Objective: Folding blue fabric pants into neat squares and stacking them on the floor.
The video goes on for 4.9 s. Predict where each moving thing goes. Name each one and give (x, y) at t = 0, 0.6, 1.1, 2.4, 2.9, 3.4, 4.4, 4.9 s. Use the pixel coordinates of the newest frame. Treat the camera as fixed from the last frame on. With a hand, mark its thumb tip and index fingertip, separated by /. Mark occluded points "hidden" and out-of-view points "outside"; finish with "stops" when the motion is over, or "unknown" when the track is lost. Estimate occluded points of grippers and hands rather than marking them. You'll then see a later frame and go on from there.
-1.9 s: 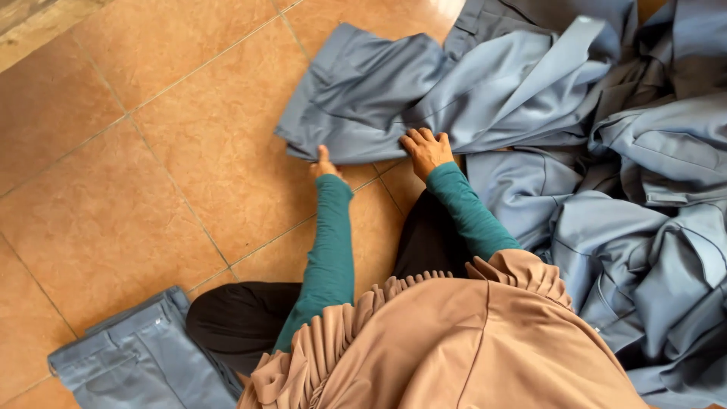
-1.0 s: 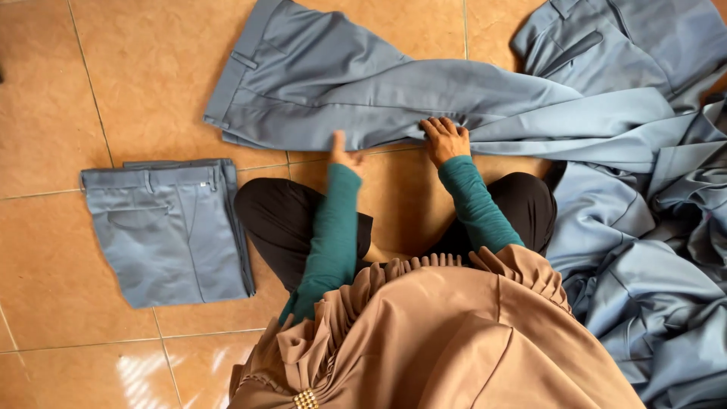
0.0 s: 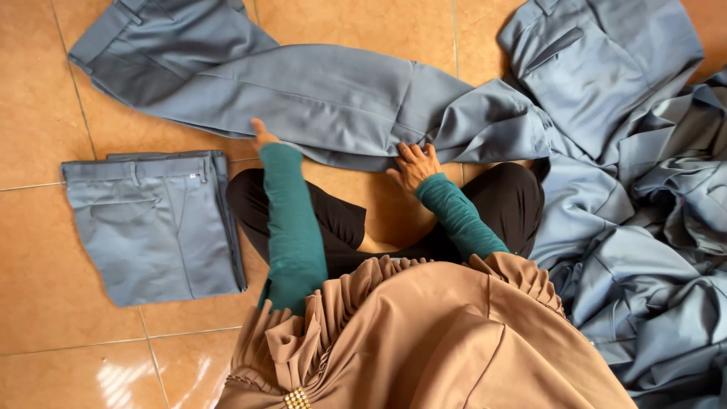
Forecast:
blue fabric pants: (312, 100) (315, 93) (318, 42) (334, 115) (360, 102) (361, 105) (332, 106) (410, 99)
left hand: (251, 107)/(259, 128) (366, 113)/(366, 130) (288, 68)/(297, 81) (365, 173)/(371, 176) (385, 159)/(389, 150) (404, 146)/(409, 131) (413, 166)/(418, 150) (412, 160)/(411, 157)
right hand: (388, 170)/(398, 159) (433, 138)/(436, 144) (536, 93)/(537, 107) (556, 127)/(577, 119) (577, 138)/(592, 122) (587, 137)/(602, 118) (456, 135)/(458, 111) (650, 157)/(682, 137)

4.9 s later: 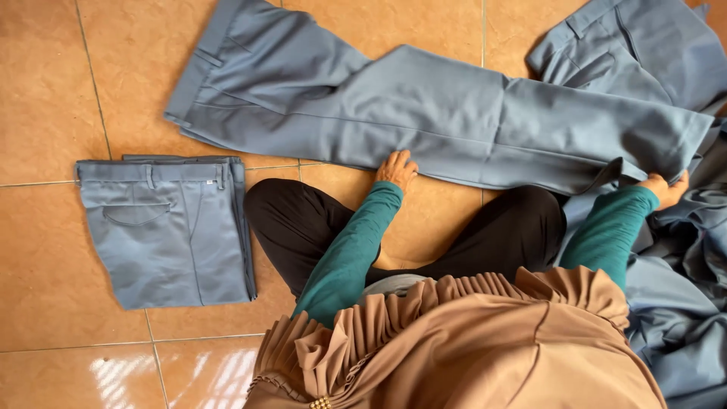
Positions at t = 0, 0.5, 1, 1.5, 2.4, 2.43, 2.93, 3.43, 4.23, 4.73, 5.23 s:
blue fabric pants: (415, 111) (431, 134) (407, 135) (396, 90) (359, 78) (359, 78) (370, 81) (377, 79) (398, 86) (380, 83) (388, 93)
left hand: (414, 172)/(413, 170) (406, 132)/(418, 121) (309, 71)/(305, 54) (286, 50)/(266, 14) (427, 141)/(433, 128) (426, 146)/(433, 131) (421, 151)/(427, 127) (400, 125)/(389, 109) (263, 65)/(273, 42) (533, 171)/(537, 135) (388, 49)/(399, 12)
right hand: (653, 182)/(686, 164) (477, 86)/(474, 73) (447, 98)/(449, 89) (450, 102)/(454, 78) (570, 146)/(603, 136) (569, 150)/(598, 142) (565, 150)/(580, 151) (446, 112)/(449, 94) (482, 50)/(490, 43) (568, 73)/(538, 79) (591, 133)/(595, 116)

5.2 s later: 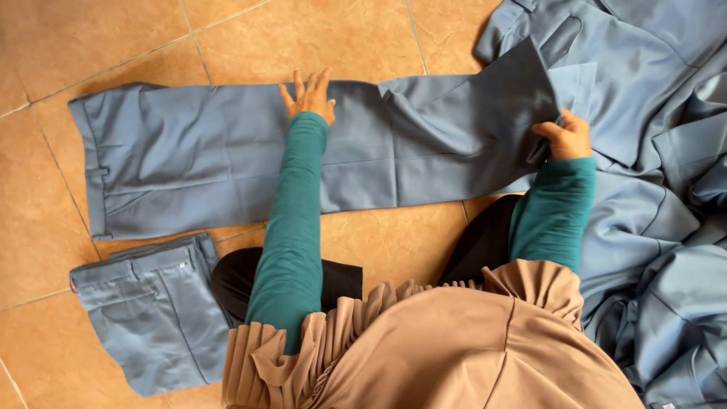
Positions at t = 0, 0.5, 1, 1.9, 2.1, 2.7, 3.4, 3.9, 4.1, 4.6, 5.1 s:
blue fabric pants: (335, 145) (349, 145) (354, 132) (347, 133) (351, 140) (344, 164) (309, 152) (303, 163) (307, 156) (297, 150) (296, 155)
left hand: (329, 103)/(327, 69) (340, 110)/(333, 92) (386, 182)/(388, 179) (390, 193)/(388, 190) (391, 196)/(391, 193) (457, 218)/(461, 182) (332, 167)/(336, 174) (358, 172)/(339, 161) (386, 173)/(370, 149) (378, 175)/(358, 154) (374, 174)/(354, 154)
right hand: (546, 131)/(545, 111) (571, 124)/(574, 110) (606, 109)/(610, 104) (578, 109)/(595, 107) (618, 98)/(627, 92) (500, 70)/(518, 27) (466, 144)/(470, 133) (440, 143)/(441, 125) (389, 178)/(387, 157) (407, 158)/(411, 131) (450, 110)/(447, 89)

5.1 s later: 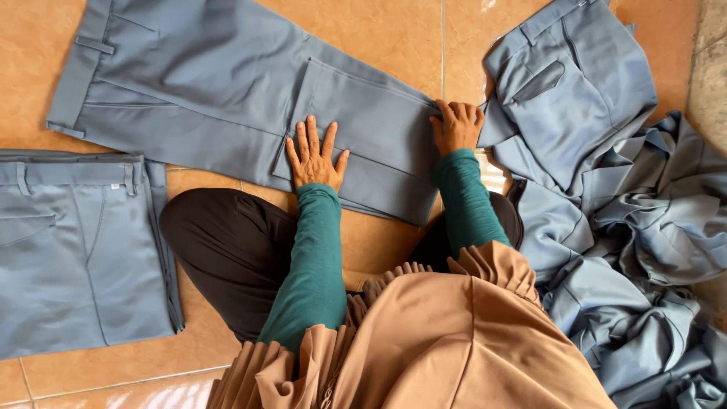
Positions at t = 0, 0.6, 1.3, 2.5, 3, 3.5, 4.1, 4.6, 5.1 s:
blue fabric pants: (259, 97) (258, 101) (258, 103) (264, 105) (283, 100) (353, 133) (322, 136) (333, 134) (347, 133)
left hand: (347, 151)/(332, 122) (347, 152)/(333, 124) (346, 153)/(332, 124) (343, 150)/(329, 123) (335, 143)/(316, 121) (378, 176)/(385, 172) (349, 200)/(342, 207) (356, 217)/(344, 224) (339, 210)/(345, 221)
right hand: (430, 118)/(437, 98) (436, 125)/(438, 106) (435, 123)/(439, 115) (422, 144)/(445, 125) (446, 157)/(450, 152) (470, 106)/(481, 95) (358, 196)/(350, 178) (433, 156)/(437, 140) (454, 130)/(452, 129)

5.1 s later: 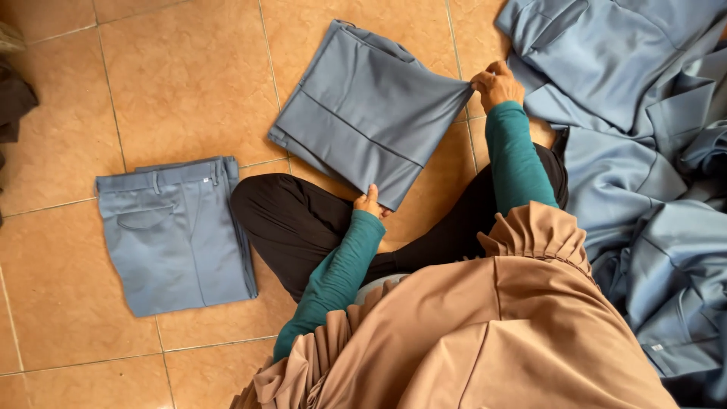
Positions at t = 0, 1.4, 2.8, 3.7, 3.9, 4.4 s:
blue fabric pants: (366, 111) (400, 92) (386, 92) (391, 90) (397, 90) (393, 75)
left hand: (370, 183)/(381, 195) (323, 128)/(316, 127) (377, 35)/(371, 17) (329, 140)/(320, 143) (336, 111)/(318, 115) (321, 66)/(310, 70)
right hand: (478, 83)/(475, 83) (463, 84)/(468, 53) (423, 154)/(426, 137) (458, 136)/(466, 133) (457, 114)/(466, 116) (464, 60)/(470, 60)

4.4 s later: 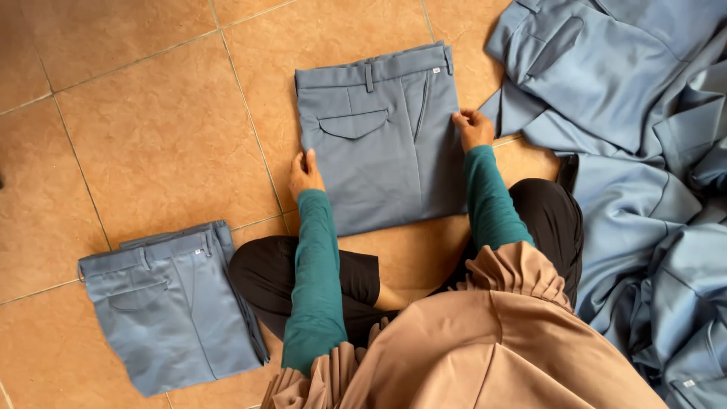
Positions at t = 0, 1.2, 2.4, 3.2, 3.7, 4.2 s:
blue fabric pants: (384, 142) (392, 114) (252, 224) (177, 341) (153, 359) (156, 350)
left hand: (311, 150)/(302, 153) (344, 150)/(325, 134) (230, 202)/(217, 203) (169, 355)/(158, 366) (164, 352)/(124, 371) (222, 326)/(200, 330)
right hand: (453, 114)/(459, 111) (454, 133)/(469, 114) (317, 188)/(314, 173) (238, 332)/(245, 297) (223, 321)/(215, 288) (222, 320)/(211, 298)

